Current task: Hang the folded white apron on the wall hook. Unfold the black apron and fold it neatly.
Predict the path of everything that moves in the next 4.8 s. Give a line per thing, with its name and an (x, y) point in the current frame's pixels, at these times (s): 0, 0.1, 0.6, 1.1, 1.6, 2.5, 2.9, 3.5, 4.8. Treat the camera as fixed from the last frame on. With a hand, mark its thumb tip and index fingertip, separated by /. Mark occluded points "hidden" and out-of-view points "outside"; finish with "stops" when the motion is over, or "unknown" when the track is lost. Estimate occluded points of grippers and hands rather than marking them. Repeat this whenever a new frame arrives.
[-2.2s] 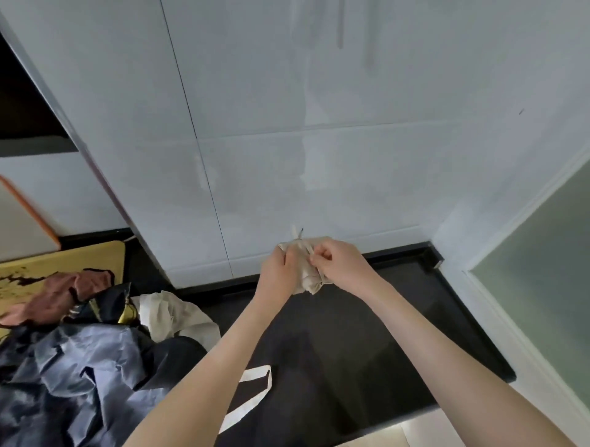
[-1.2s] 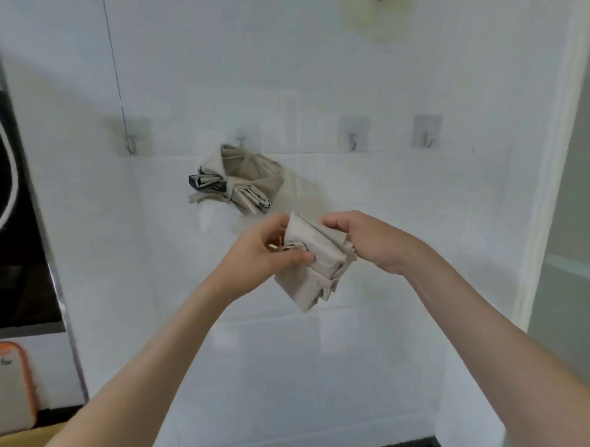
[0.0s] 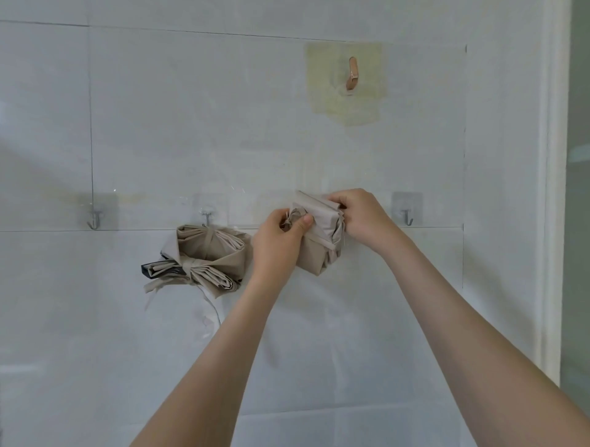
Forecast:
folded off-white apron bundle: (317, 231) (317, 232) (327, 247) (333, 256) (333, 256) (333, 256) (333, 256) (333, 256) hidden
left hand: (307, 214)/(302, 217) (307, 214)/(303, 219) (312, 234)/(303, 248) (286, 364)/(289, 347) outside outside outside unknown
right hand: (326, 213)/(315, 216) (329, 216)/(321, 223) (355, 231)/(334, 218) (301, 365)/(295, 349) outside outside outside unknown

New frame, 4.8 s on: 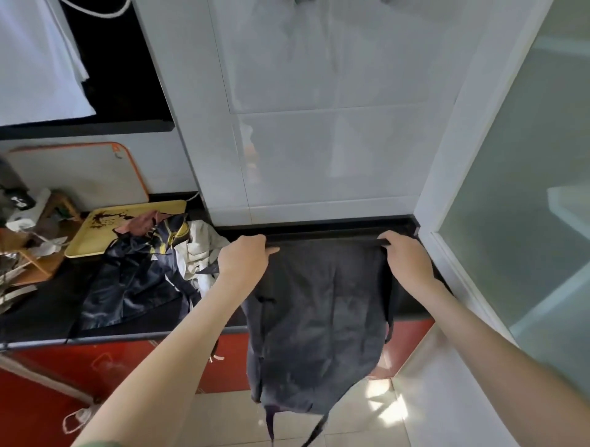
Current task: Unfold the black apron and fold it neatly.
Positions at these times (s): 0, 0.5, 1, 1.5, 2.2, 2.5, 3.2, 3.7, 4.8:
black apron: (321, 318) (325, 310) (304, 326) (330, 350) (332, 336) (312, 325) (358, 313) (339, 295) (300, 276)
left hand: (276, 241)/(259, 249) (255, 255)/(253, 250) (231, 273)/(232, 269) (275, 276)/(268, 269) (255, 280)/(246, 289) (219, 294)/(218, 290) (334, 248)/(343, 246) (299, 239)/(309, 236) (239, 238)/(233, 244)
right hand: (392, 246)/(378, 242) (404, 260)/(403, 264) (418, 288)/(417, 292) (422, 323)/(435, 325) (456, 315)/(445, 317) (427, 274)/(424, 284) (354, 262)/(356, 239) (369, 277)/(367, 280) (355, 240)/(352, 241)

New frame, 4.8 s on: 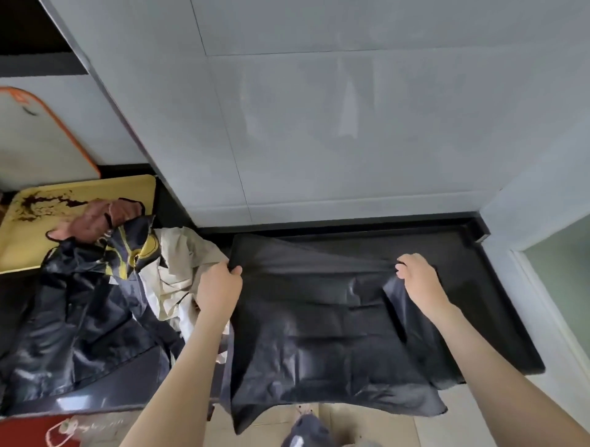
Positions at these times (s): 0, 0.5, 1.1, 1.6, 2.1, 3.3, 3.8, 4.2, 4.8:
black apron: (327, 327) (328, 323) (332, 320) (331, 318) (320, 326) (360, 316) (351, 318) (346, 306) (351, 316)
left hand: (234, 266)/(226, 269) (287, 269)/(259, 244) (341, 314)/(322, 268) (329, 300)/(298, 261) (370, 341)/(352, 292) (287, 263)/(276, 240) (288, 268)/(279, 254) (274, 255)/(265, 242) (233, 253)/(234, 273)
right hand: (405, 267)/(399, 263) (369, 286)/(359, 255) (412, 302)/(420, 301) (412, 288)/(423, 273) (472, 319)/(468, 312) (367, 258)/(362, 245) (364, 261)/(348, 253) (370, 239)/(363, 233) (384, 251)/(383, 248)

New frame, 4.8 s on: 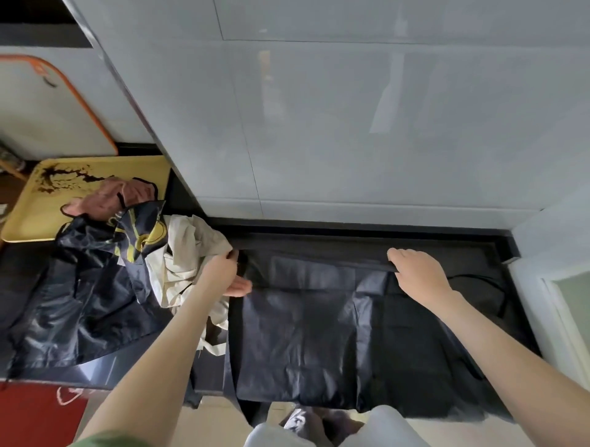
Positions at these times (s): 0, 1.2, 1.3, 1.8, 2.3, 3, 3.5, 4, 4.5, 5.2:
black apron: (355, 334) (360, 360) (360, 354) (367, 320) (362, 315) (362, 324) (366, 341) (360, 349) (365, 341) (369, 328)
left hand: (238, 251)/(239, 271) (237, 306)/(233, 309) (239, 295)/(235, 298) (273, 295)/(249, 250) (229, 317)/(237, 276) (219, 376)/(256, 343) (229, 384)/(238, 379) (231, 355)/(208, 355) (244, 344)/(256, 357) (303, 328)/(295, 296)
right hand: (399, 266)/(398, 263) (379, 317)/(380, 318) (390, 310)/(386, 310) (362, 275)/(368, 236) (335, 290)/(330, 261) (327, 350)/(322, 329) outside/(333, 388) (405, 413)/(433, 388) (427, 415)/(428, 411) (412, 347)/(430, 314)

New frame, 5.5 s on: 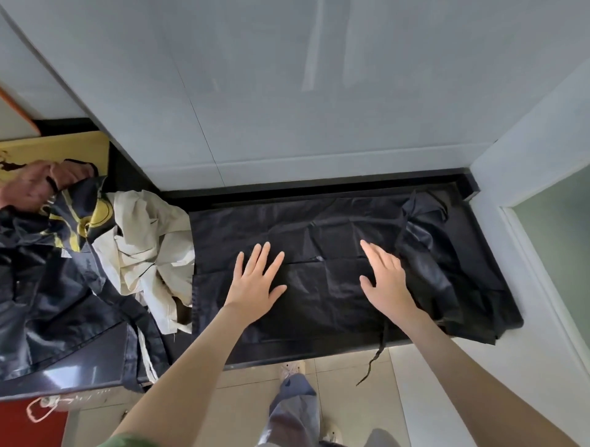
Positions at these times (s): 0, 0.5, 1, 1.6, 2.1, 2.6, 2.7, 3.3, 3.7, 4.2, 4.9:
black apron: (341, 267) (342, 272) (344, 265) (340, 265) (316, 273) (311, 276) (304, 278) (310, 273) (316, 269) stops
left hand: (284, 281)/(277, 252) (252, 255)/(247, 242) (205, 256)/(202, 263) (275, 253)/(267, 233) (264, 272)/(247, 261) (354, 275)/(348, 248) (342, 278)/(333, 256) (411, 278)/(396, 246) (420, 287)/(411, 248) (414, 289)/(409, 249) (408, 290)/(400, 245)
right hand: (363, 274)/(365, 239) (358, 274)/(351, 253) (302, 260)/(300, 237) (295, 262)/(300, 235) (382, 250)/(382, 229) (474, 280)/(486, 276) (470, 272)/(474, 270) (472, 237)/(490, 223) (479, 276)/(490, 274) (507, 263)/(507, 260) (433, 282)/(455, 244)

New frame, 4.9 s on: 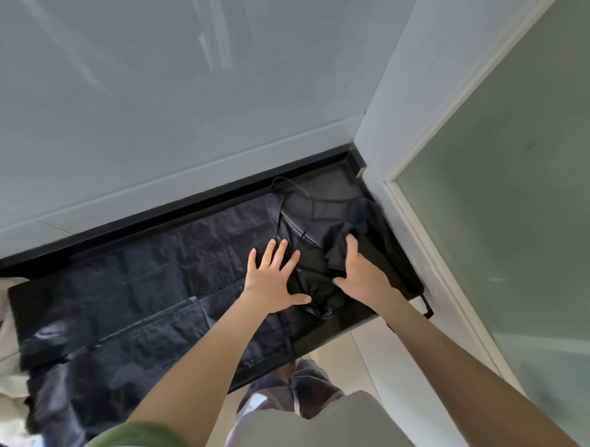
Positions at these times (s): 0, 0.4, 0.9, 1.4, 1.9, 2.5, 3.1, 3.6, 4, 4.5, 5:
black apron: (212, 300) (221, 298) (210, 294) (210, 295) (208, 298) (201, 302) (202, 297) (177, 312) (177, 306) (176, 306) (189, 291)
left hand: (310, 293)/(297, 245) (320, 317)/(294, 260) (305, 324)/(286, 261) (296, 296)/(286, 265) (300, 280)/(299, 260) (343, 246)/(331, 241) (272, 298)/(274, 305) (235, 214)/(271, 250) (171, 272)/(175, 283) (222, 236)/(228, 228) (304, 200)/(297, 201)
right hand: (334, 277)/(349, 231) (384, 267)/(397, 239) (342, 294)/(340, 280) (380, 263)/(376, 260) (356, 252)/(362, 246) (342, 251)/(327, 239) (362, 270)/(366, 262) (247, 242)/(241, 223) (253, 270)/(247, 252) (318, 253)/(323, 245) (323, 253)/(324, 264)

